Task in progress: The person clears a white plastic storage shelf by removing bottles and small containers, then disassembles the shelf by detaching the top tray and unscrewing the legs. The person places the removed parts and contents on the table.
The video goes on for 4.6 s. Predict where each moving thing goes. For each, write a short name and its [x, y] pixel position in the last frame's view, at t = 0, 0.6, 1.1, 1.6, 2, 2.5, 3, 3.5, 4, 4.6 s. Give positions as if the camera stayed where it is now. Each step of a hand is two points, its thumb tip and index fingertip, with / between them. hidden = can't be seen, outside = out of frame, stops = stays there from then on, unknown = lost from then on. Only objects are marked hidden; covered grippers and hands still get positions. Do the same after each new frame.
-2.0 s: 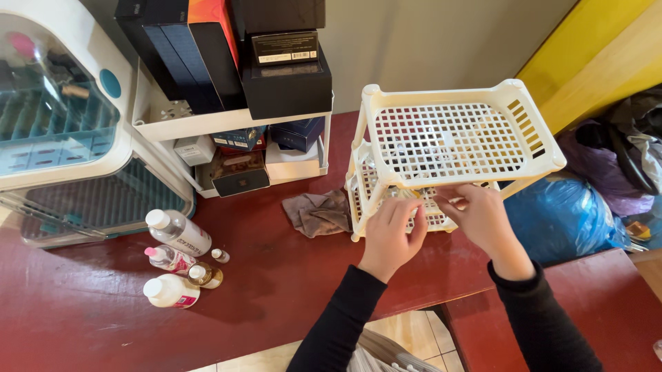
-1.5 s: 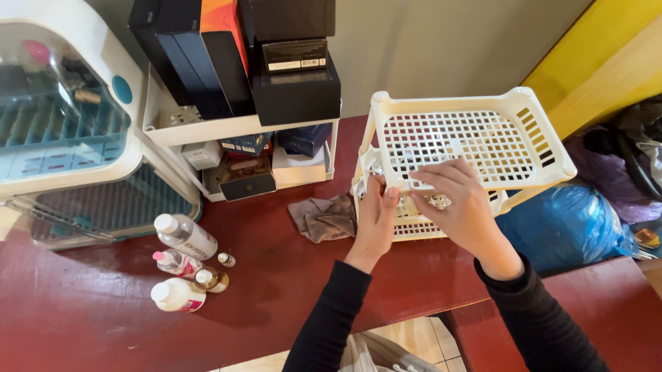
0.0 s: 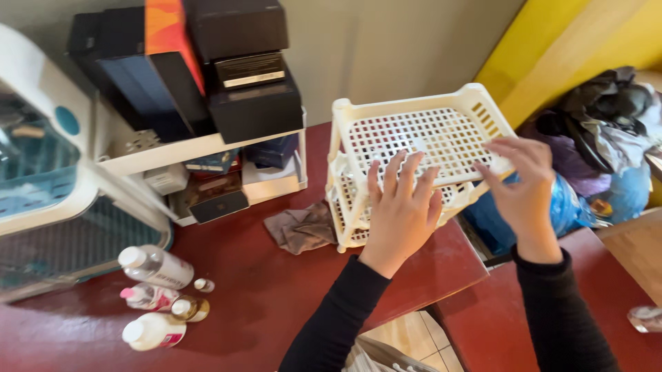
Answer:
white perforated plastic tray: [422, 143] [433, 140] [429, 138] [430, 139] [433, 141] [435, 140] [442, 139] [443, 139] [433, 146] [443, 150]
white plastic tiered shelf with legs: [388, 207] [407, 206] [409, 202] [410, 204] [412, 205] [409, 205] [434, 206] [438, 205] [405, 212] [390, 200]
left hand: [436, 191]/[433, 167] [506, 175]/[507, 167] [502, 174]/[502, 170] [500, 175]/[502, 170] [503, 173]/[504, 170] [466, 186]/[467, 162] [395, 195]/[396, 175] [408, 178]/[395, 163] [338, 108]/[341, 98] [351, 132]/[351, 121]
right hand: [481, 165]/[491, 149] [539, 162]/[519, 153] [534, 162]/[514, 150] [526, 166]/[510, 149] [538, 161]/[499, 145] [539, 161]/[508, 139] [538, 160]/[507, 141] [565, 153]/[547, 145] [432, 128]/[430, 116] [343, 114]/[352, 104]

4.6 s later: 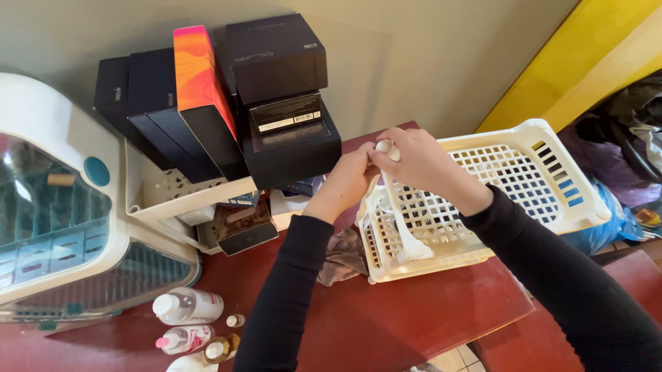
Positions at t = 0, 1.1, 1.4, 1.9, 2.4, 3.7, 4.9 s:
white perforated plastic tray: [486, 192] [488, 191] [477, 184] [465, 186] [472, 188] [469, 189] [484, 194]
white plastic tiered shelf with legs: [424, 243] [438, 251] [438, 252] [415, 242] [417, 256] [449, 257] [451, 264]
left hand: [379, 167]/[379, 155] [387, 155]/[391, 134] [493, 164]/[471, 133] [537, 233]/[527, 195] [527, 229]/[528, 212] [458, 171]/[461, 156] [388, 150]/[394, 148]
right hand: [373, 155]/[382, 140] [539, 111]/[531, 100] [537, 131]/[524, 124] [529, 138]/[516, 124] [536, 144]/[520, 127] [539, 142]/[519, 124] [543, 137]/[528, 126]

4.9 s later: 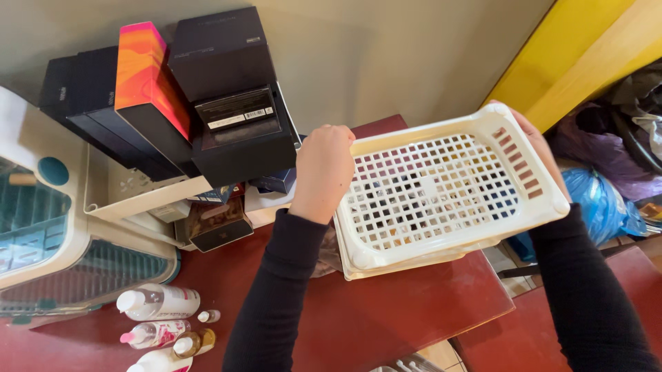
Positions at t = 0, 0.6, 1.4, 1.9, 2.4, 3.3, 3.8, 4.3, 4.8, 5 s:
white perforated plastic tray: [440, 188] [399, 186] [228, 284] [269, 293] [283, 289] [266, 305] stops
white plastic tiered shelf with legs: [414, 258] [413, 206] stops
small amber spray bottle with white nozzle: hidden hidden hidden [392, 224] [392, 224] [392, 224] [392, 224] [404, 223] [414, 229] [415, 237]
left hand: [342, 144]/[350, 141] [270, 169]/[279, 168] outside/[79, 362] outside/[190, 364] [251, 361]/[237, 347] [293, 342]/[254, 312] [404, 306]/[397, 271] [401, 243]/[390, 211] [413, 252]/[400, 222] [413, 264]/[400, 227]
right hand: [509, 128]/[497, 117] [554, 150]/[532, 124] [280, 232]/[256, 193] [285, 248]/[296, 217] [306, 284]/[304, 259] [306, 280]/[303, 265] [416, 249]/[416, 234] [410, 233]/[415, 215] [425, 237]/[426, 217] [432, 239]/[429, 218]

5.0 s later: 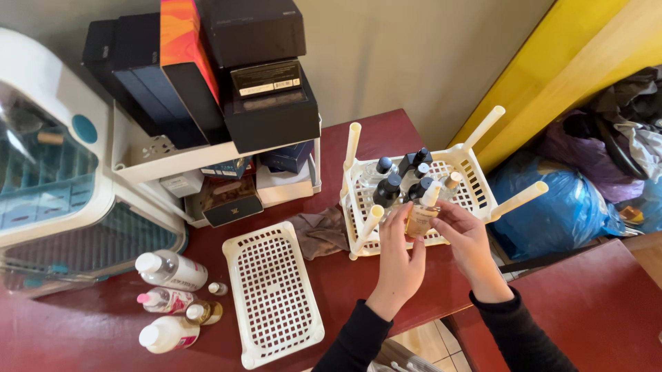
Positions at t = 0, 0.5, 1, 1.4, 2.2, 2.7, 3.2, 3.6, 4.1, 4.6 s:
small amber spray bottle with white nozzle: [422, 213] [389, 244] [255, 258] [214, 260] [217, 248] [213, 254] [205, 250] stops
left hand: [419, 239]/[408, 204] [386, 271]/[371, 238] [250, 279]/[239, 253] [211, 271]/[204, 253] [154, 289]/[156, 271] [165, 311]/[136, 289] [176, 304]/[151, 279] [289, 295]/[273, 257] [364, 260]/[347, 231] [369, 242]/[364, 230]
right hand: [435, 222]/[434, 203] [408, 247]/[403, 225] [279, 262]/[276, 242] [236, 268]/[241, 253] [231, 254]/[238, 240] [227, 259]/[231, 245] [278, 257]/[278, 234] [341, 261]/[346, 249] [455, 249]/[472, 241] [480, 241]/[482, 227]

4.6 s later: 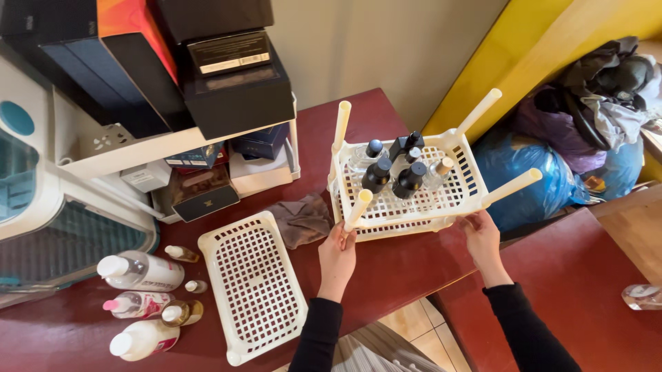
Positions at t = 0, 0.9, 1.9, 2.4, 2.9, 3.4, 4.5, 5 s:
white perforated plastic tray: [254, 285] [254, 285] [254, 285] [278, 282] [280, 281] [313, 260] stops
white plastic tiered shelf with legs: [408, 184] [426, 188] [424, 194] stops
brown cloth: [302, 220] [302, 220] [312, 211] [313, 222] [305, 253] [326, 232] [325, 245] [325, 245]
clear glass bottle with tan cap: [439, 173] [439, 173] [456, 184] [459, 184] [459, 185] [475, 186] [237, 250] [222, 246]
left hand: [355, 232]/[349, 219] [395, 235]/[357, 206] [321, 253]/[302, 228] [286, 222]/[282, 218] [330, 269]/[309, 253] [359, 257]/[343, 234] [253, 276]/[241, 259] [235, 264]/[224, 245]
right hand: [462, 221]/[464, 207] [554, 222]/[580, 206] [446, 202]/[466, 173] [447, 203]/[468, 175] [447, 202]/[467, 177] [463, 200]/[481, 179] [234, 264]/[239, 235] [230, 255]/[234, 235]

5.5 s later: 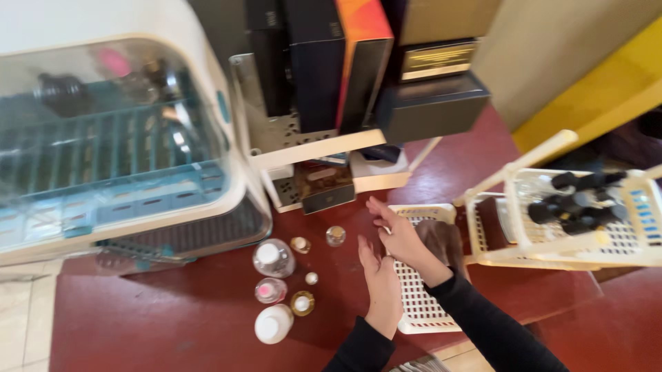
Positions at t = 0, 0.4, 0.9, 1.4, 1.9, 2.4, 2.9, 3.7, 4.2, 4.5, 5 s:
black bottle with black cap: [592, 219] [592, 219] [592, 219] [588, 208] [640, 213] [507, 255] [350, 256] [334, 256] stops
left hand: [389, 259]/[366, 236] [545, 269]/[520, 216] [623, 254]/[623, 217] [595, 243]/[584, 204] outside/[646, 219] [514, 299]/[484, 246] [368, 282]/[340, 260] [413, 276]/[377, 248] [638, 271]/outside [587, 219]/[596, 178] [578, 213]/[602, 178]
right hand: [383, 229]/[370, 196] [536, 232]/[536, 193] [606, 218]/[624, 199] [575, 225]/[586, 200] [617, 230]/[613, 198] [502, 283]/[511, 241] [350, 270]/[351, 242] [403, 247]/[399, 230] [647, 217]/[661, 197] [602, 201]/[622, 179] [569, 199]/[584, 187]

